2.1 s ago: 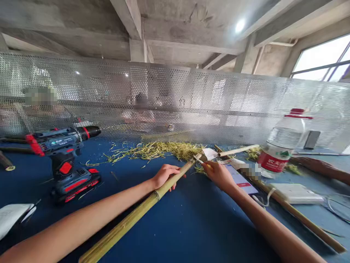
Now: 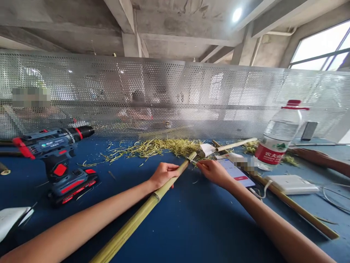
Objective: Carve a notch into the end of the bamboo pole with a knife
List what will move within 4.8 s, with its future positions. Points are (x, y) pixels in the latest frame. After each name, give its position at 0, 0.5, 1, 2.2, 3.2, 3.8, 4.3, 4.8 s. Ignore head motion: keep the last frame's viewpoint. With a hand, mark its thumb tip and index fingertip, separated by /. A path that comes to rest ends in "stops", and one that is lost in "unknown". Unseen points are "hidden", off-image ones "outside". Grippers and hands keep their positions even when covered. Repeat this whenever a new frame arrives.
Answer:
long green bamboo pole: (153, 201) (134, 238) (135, 244) (132, 245) stops
small yellow-handled knife: (200, 165) (186, 178) (191, 175) (188, 180) (188, 176) (190, 171) (191, 174) (191, 177)
left hand: (184, 171)/(182, 171) (167, 198)/(166, 185) (169, 200)/(169, 186) (167, 198)/(170, 188) (167, 196)/(168, 187) (169, 198)/(169, 187) (170, 200)/(169, 187) (170, 203)/(168, 188)
right hand: (197, 164)/(199, 172) (186, 180)/(180, 176) (188, 178)/(183, 174) (185, 181)/(179, 179) (186, 178)/(181, 175) (189, 171)/(186, 169) (189, 175)/(184, 172) (189, 178)/(184, 176)

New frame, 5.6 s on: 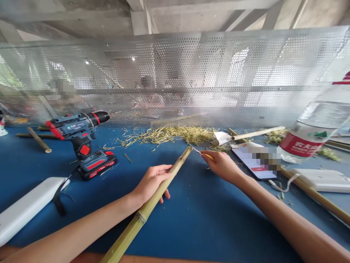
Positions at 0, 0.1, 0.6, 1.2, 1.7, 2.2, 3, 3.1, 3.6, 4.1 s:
long green bamboo pole: (144, 213) (146, 213) (150, 210) (150, 210) (150, 211) (148, 211) (149, 212) (150, 213) (148, 214) (150, 219)
small yellow-handled knife: (205, 155) (205, 154) (190, 169) (189, 170) (190, 169) (193, 165) (188, 173) stops
left hand: (174, 174)/(176, 168) (173, 174)/(174, 167) (174, 183)/(174, 168) (175, 180)/(175, 166) (175, 182)/(176, 168) (175, 181)/(177, 168) (175, 182)/(179, 173) (176, 181)/(179, 174) (176, 178)/(178, 175) (177, 178)/(177, 181)
right hand: (203, 155)/(200, 154) (202, 155)/(200, 155) (188, 171)/(189, 174) (186, 173)/(188, 175) (188, 172)/(189, 174) (190, 168)/(191, 170) (184, 176)/(190, 185) (184, 176)/(189, 184) (184, 177)/(194, 187) (187, 177)/(193, 184)

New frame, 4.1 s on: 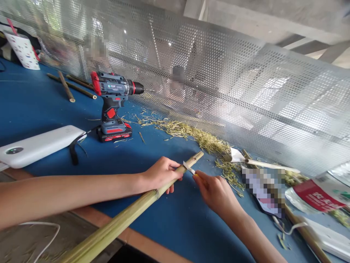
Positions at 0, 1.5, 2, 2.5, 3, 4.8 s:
long green bamboo pole: (149, 199) (150, 200) (151, 200) (152, 197) (150, 196) (151, 211)
small yellow-handled knife: (196, 174) (194, 176) (203, 170) (201, 169) (216, 161) (200, 170)
left hand: (186, 174)/(184, 176) (187, 174)/(184, 177) (185, 175)/(185, 174) (187, 172)/(187, 172) (184, 172)/(184, 167) (136, 230)/(144, 203)
right hand: (195, 176)/(198, 185) (193, 178)/(194, 187) (202, 170)/(203, 177) (199, 170)/(199, 173) (213, 162)/(212, 162) (200, 175)/(193, 166)

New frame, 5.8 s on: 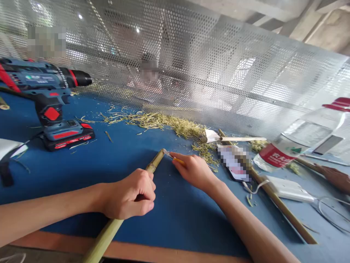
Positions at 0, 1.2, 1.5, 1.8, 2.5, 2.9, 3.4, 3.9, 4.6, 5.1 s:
long green bamboo pole: (119, 219) (166, 186) (164, 180) (165, 181) (166, 183) (167, 184) (166, 183) stops
small yellow-handled knife: (176, 159) (189, 179) (187, 181) (188, 180) (188, 184) (183, 184) (181, 185) (181, 183) (182, 177) (193, 163)
left hand: (147, 205)/(129, 204) (187, 221)/(173, 225) (185, 214)/(174, 219) (186, 215)/(173, 219) (189, 218)/(176, 221) (190, 220)/(177, 222) (188, 219)/(176, 221) stops
right hand: (174, 162)/(169, 155) (186, 180)/(180, 175) (185, 184)/(181, 181) (185, 183)/(180, 180) (182, 187)/(180, 187) (181, 186)/(181, 192) (179, 185)/(180, 191) (180, 186)/(181, 191) (179, 179)/(181, 183) (192, 166)/(191, 166)

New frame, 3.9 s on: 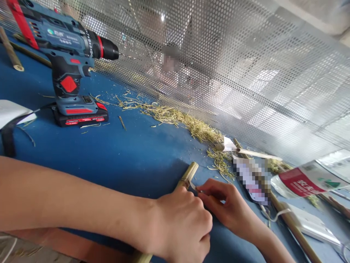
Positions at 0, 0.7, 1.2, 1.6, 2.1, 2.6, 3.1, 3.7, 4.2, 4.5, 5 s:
small yellow-handled knife: (198, 191) (200, 184) (217, 172) (203, 186) (203, 176) (198, 191) (199, 190) (199, 190) (199, 182) (200, 188) (200, 181)
left hand: (205, 236)/(188, 235) (204, 233)/(188, 235) (206, 234)/(189, 237) (204, 232)/(188, 235) (204, 236)/(187, 237) (206, 237)/(188, 238) (214, 245)/(191, 238) (211, 243)/(190, 240) (209, 242)/(190, 239) (208, 239)/(190, 236) (209, 237)/(191, 237)
right hand: (197, 194)/(196, 199) (197, 186)/(196, 190) (217, 176)/(212, 174) (200, 187)/(195, 187) (200, 177)/(199, 180) (199, 194)/(197, 200) (198, 194)/(196, 200) (200, 193)/(200, 202) (198, 188)/(199, 194) (199, 191)/(198, 196) (199, 185)/(200, 190)

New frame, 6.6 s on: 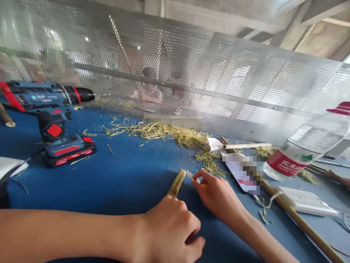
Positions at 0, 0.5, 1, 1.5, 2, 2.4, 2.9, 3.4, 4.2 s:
small yellow-handled knife: (197, 181) (193, 181) (188, 192) (191, 193) (190, 190) (190, 190) (190, 193) (190, 194) (190, 189)
right hand: (194, 181)/(193, 182) (192, 182)/(191, 183) (188, 196)/(190, 201) (187, 196)/(187, 200) (189, 192)/(188, 195) (189, 193)/(189, 196) (188, 195)/(188, 197) (188, 195)/(190, 202) (189, 191)/(188, 194)

